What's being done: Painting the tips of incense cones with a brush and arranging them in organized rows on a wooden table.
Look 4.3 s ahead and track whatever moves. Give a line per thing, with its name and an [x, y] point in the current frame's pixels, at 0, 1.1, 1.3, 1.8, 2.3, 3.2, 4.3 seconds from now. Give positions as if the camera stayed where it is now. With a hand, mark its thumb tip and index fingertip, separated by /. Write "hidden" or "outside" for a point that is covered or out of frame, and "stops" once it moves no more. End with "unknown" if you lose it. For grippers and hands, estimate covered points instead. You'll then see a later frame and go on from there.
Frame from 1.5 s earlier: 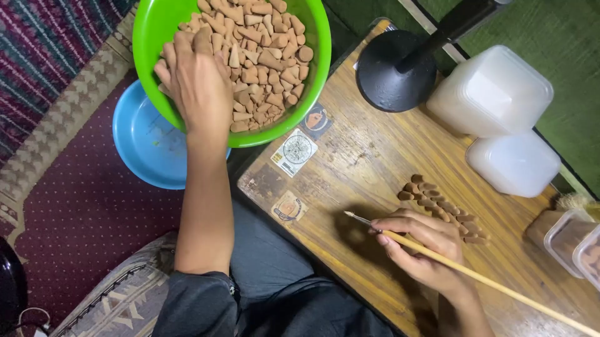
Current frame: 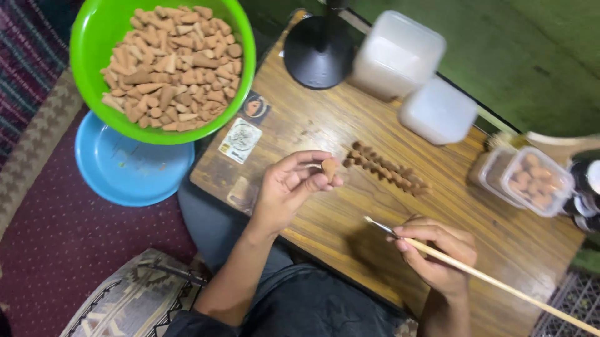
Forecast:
long wooden paintbrush: [492, 282] outside outside outside outside outside outside
tan incense cone: [330, 168] [401, 260] [404, 264] [397, 263] [398, 262] [394, 258] [399, 262]
left hand: [328, 180]/[331, 157] [400, 271]/[405, 245] [402, 277]/[408, 247] [395, 276]/[401, 248] [397, 277]/[403, 244] [391, 277]/[395, 244] [397, 275]/[404, 247]
right hand: [396, 238]/[396, 233] [463, 295]/[459, 290] [442, 311]/[436, 313] [462, 291]/[460, 289] [439, 312]/[434, 315] [459, 291]/[454, 290] [463, 297]/[457, 291]

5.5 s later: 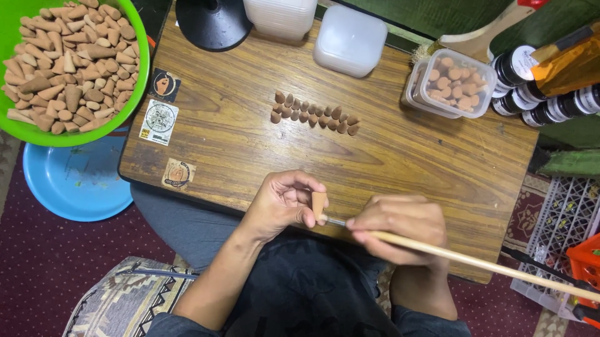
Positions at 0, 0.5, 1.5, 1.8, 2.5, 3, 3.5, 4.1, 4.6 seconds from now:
long wooden paintbrush: [464, 258] [462, 254] [468, 239] [462, 241] [467, 236] [469, 211] [462, 203] [462, 201] [415, 189]
tan incense cone: [318, 203] [317, 206] [327, 201] [325, 200] [325, 199] [290, 158] hidden hidden [286, 118]
left hand: [318, 223]/[322, 189] [318, 227]/[319, 190] [337, 212]/[334, 196] [333, 209]/[332, 193] [330, 208]/[329, 193] [286, 165]/[283, 158] [285, 123]/[286, 117] [287, 118]/[291, 112] [213, 136]/[227, 121]
right hand: [351, 232]/[348, 236] [363, 227]/[362, 231] [370, 211]/[364, 207] [365, 213]/[359, 214] [363, 203]/[357, 203] [370, 186]/[369, 186] [368, 180]/[367, 177] [366, 181]/[366, 176] [324, 170]/[322, 166]

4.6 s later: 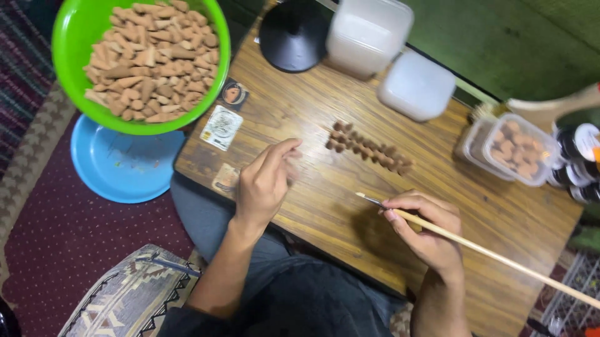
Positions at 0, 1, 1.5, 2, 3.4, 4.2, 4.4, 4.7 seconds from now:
long wooden paintbrush: [480, 250] [325, 139] [355, 158] [445, 259] [518, 324] [520, 328] [525, 313] [519, 312]
tan incense cone: hidden hidden hidden [320, 174] [383, 242] stops
left hand: [284, 155]/[301, 145] [129, 44]/[119, 10] [195, 70]/[187, 64] [316, 178]/[326, 163] [382, 274]/[390, 229] [377, 275]/[383, 230] stops
right hand: [384, 209]/[383, 205] [251, 145]/[249, 144] [283, 153]/[280, 152] [363, 219]/[365, 212] [413, 275]/[412, 279] [409, 272]/[405, 277] [431, 255]/[425, 252] [430, 258]/[426, 258]

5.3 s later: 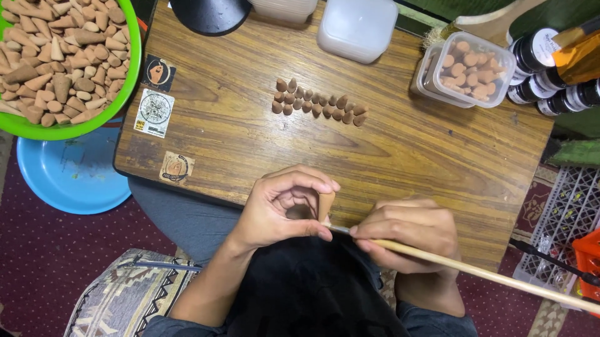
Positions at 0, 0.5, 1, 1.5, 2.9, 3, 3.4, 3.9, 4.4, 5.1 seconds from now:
long wooden paintbrush: [464, 268] [464, 253] [466, 249] [466, 264] [466, 254] [466, 256] [467, 247] [462, 263] [465, 257] [462, 257]
left hand: [331, 237]/[330, 192] [329, 239]/[329, 193] [330, 239]/[328, 191] [331, 244]/[332, 192] [331, 227]/[337, 184] [332, 230]/[336, 186] [334, 238]/[336, 192] [332, 237]/[332, 191] [329, 240]/[331, 195] [332, 223]/[332, 187]
right hand: [353, 237]/[352, 243] [372, 217]/[371, 221] [377, 223]/[375, 227] [357, 243]/[357, 240] [368, 219]/[368, 220] [368, 225]/[367, 226] [377, 213]/[371, 215] [362, 242]/[362, 246] [364, 229]/[362, 235] [364, 224]/[358, 226]

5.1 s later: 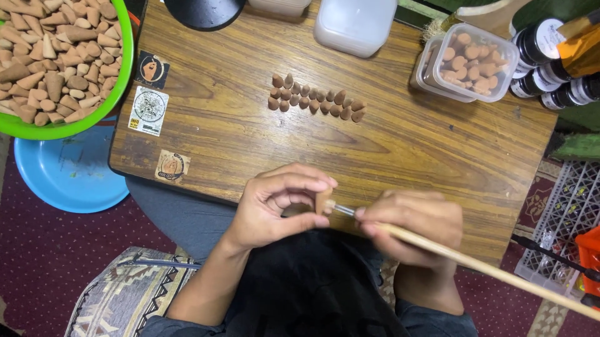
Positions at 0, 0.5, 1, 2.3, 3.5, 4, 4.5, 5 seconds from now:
long wooden paintbrush: [462, 258] [475, 240] [464, 252] [474, 217] [461, 190] [314, 142] [256, 111] [268, 109]
tan incense cone: [322, 200] [319, 187] [318, 201] [296, 128] hidden hidden hidden hidden
left hand: [329, 223]/[329, 186] [321, 193]/[324, 173] [319, 206]/[317, 189] [295, 135]/[297, 132] [292, 111]/[289, 105] [123, 91]/[126, 76] [37, 56]/[4, 7] [21, 28]/[30, 20]
right hand: [361, 224]/[355, 226] [380, 213]/[375, 211] [358, 225]/[357, 226] [377, 181]/[375, 177] [362, 164]/[361, 161] [230, 141]/[225, 139] [191, 134]/[190, 127] [202, 134]/[200, 128]

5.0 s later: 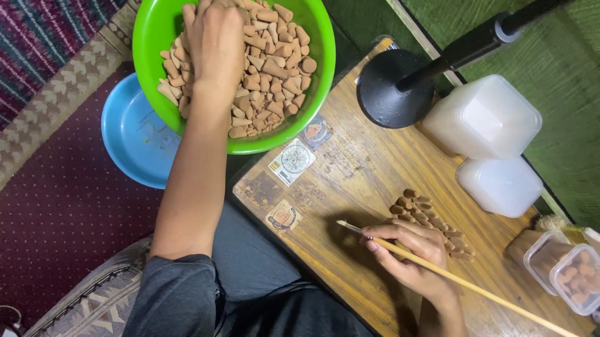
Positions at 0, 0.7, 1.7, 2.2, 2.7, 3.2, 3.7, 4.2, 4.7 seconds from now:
long wooden paintbrush: [464, 283] [493, 330] outside outside outside outside outside outside outside
tan incense cone: hidden [359, 190] [439, 324] outside outside outside outside outside outside
left hand: [223, 34]/[235, 33] [351, 191]/[364, 179] outside/[443, 310] outside/[446, 326] outside/[449, 333] outside outside/[445, 336] outside outside
right hand: [367, 243]/[365, 235] [408, 274]/[410, 267] outside outside outside outside outside outside outside

